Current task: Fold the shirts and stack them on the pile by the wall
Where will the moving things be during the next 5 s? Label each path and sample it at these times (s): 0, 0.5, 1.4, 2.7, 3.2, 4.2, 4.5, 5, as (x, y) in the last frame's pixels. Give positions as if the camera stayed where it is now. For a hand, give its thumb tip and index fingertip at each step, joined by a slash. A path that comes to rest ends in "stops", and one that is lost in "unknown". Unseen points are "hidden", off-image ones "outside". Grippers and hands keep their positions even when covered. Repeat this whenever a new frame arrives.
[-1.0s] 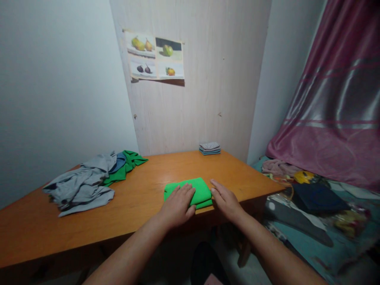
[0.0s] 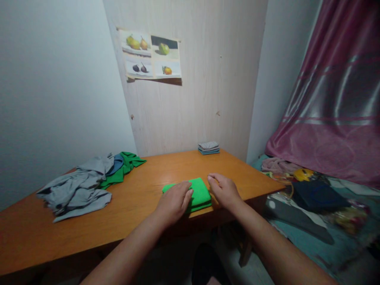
bright green T-shirt with white lettering: (188, 195) (183, 198) (186, 196) (191, 188) (202, 217) (208, 227) stops
left hand: (193, 193)/(193, 187) (191, 200)/(187, 188) (202, 209)/(196, 192) (176, 179)/(181, 174) (183, 220)/(186, 221) (181, 227)/(184, 219) (183, 221)/(183, 215) (179, 214)/(181, 216)
right hand: (209, 178)/(205, 179) (186, 188)/(189, 183) unknown

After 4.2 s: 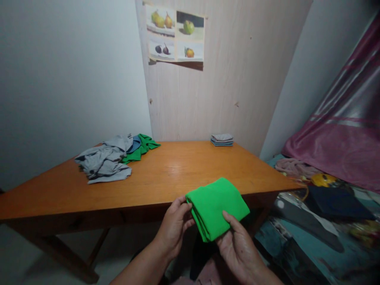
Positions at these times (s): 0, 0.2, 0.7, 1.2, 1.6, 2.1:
bright green T-shirt with white lettering: (217, 208) (217, 209) (216, 209) (216, 214) (214, 217) (208, 218)
left hand: (193, 203)/(195, 198) (194, 199)/(194, 194) (191, 193)/(193, 195) (201, 195)/(199, 200) (207, 207)/(210, 198) (206, 191)/(204, 187)
right hand: (224, 211)/(221, 202) (224, 211)/(222, 202) (222, 211)/(220, 203) (221, 215)/(215, 206) (221, 220)/(212, 208) (217, 228)/(208, 209)

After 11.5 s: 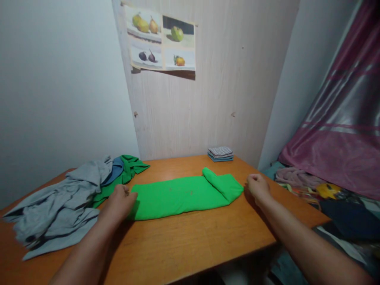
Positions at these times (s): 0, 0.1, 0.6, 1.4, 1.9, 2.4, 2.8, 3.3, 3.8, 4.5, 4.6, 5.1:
bright green T-shirt with white lettering: (185, 196) (186, 196) (180, 196) (187, 194) (188, 193) (188, 194) (194, 216) (197, 228) (197, 228) (197, 219) (196, 218) (197, 215)
left hand: (133, 193)/(130, 191) (135, 192)/(132, 186) (163, 198)/(157, 190) (158, 185)/(161, 178) (160, 179)/(159, 181) (163, 193)/(151, 196) (148, 261)/(137, 267) outside outside (120, 268)/(120, 267) (123, 258)/(121, 259) (117, 251)/(112, 242)
right hand: (245, 178)/(243, 180) (241, 176)/(238, 178) (219, 181)/(221, 180) (217, 181)/(210, 173) (215, 178)/(213, 178) (226, 182)/(224, 183) (255, 231)/(255, 232) (277, 250)/(274, 252) (287, 252)/(280, 249) (273, 222)/(271, 223) (268, 218)/(268, 217) (264, 213)/(265, 209)

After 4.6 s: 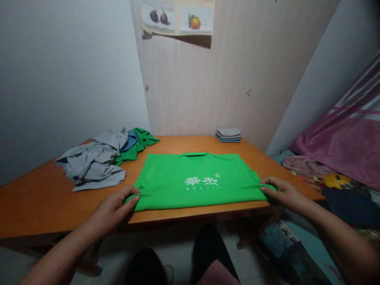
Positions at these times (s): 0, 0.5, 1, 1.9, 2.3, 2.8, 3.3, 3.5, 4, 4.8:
bright green T-shirt with white lettering: (198, 180) (199, 180) (199, 181) (193, 182) (193, 182) (193, 182) (194, 181) (193, 181) (195, 179) (192, 164)
left hand: (141, 198)/(139, 199) (136, 194)/(131, 189) (129, 188)/(128, 187) (164, 196)/(160, 179) (166, 196)/(161, 179) (164, 197)/(162, 181) (154, 206)/(155, 196) (147, 216)/(150, 204) (146, 202)/(149, 201) (155, 154)/(154, 154)
right hand: (262, 188)/(263, 189) (260, 186)/(262, 184) (260, 185)/(264, 183) (238, 192)/(241, 180) unknown

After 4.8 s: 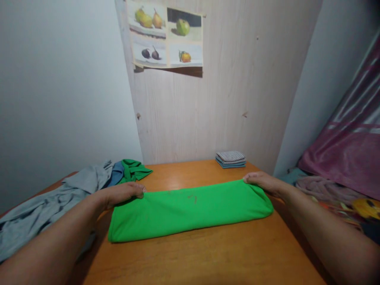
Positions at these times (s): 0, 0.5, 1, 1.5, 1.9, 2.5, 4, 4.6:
bright green T-shirt with white lettering: (192, 210) (193, 207) (192, 204) (192, 203) (194, 202) (197, 220) (210, 223) (206, 218)
left hand: (142, 198)/(142, 198) (152, 196)/(150, 196) (155, 193)/(147, 198) (150, 190)/(142, 192) (159, 194)/(157, 191) (152, 218)/(151, 205) (145, 211)/(150, 202) (131, 206)/(134, 203)
right hand: (244, 181)/(245, 184) (238, 183)/(241, 186) (239, 183)/(242, 183) (246, 177)/(247, 178) (228, 185)/(228, 183) (240, 200)/(237, 192) (190, 216)/(193, 201) (187, 216)/(191, 201)

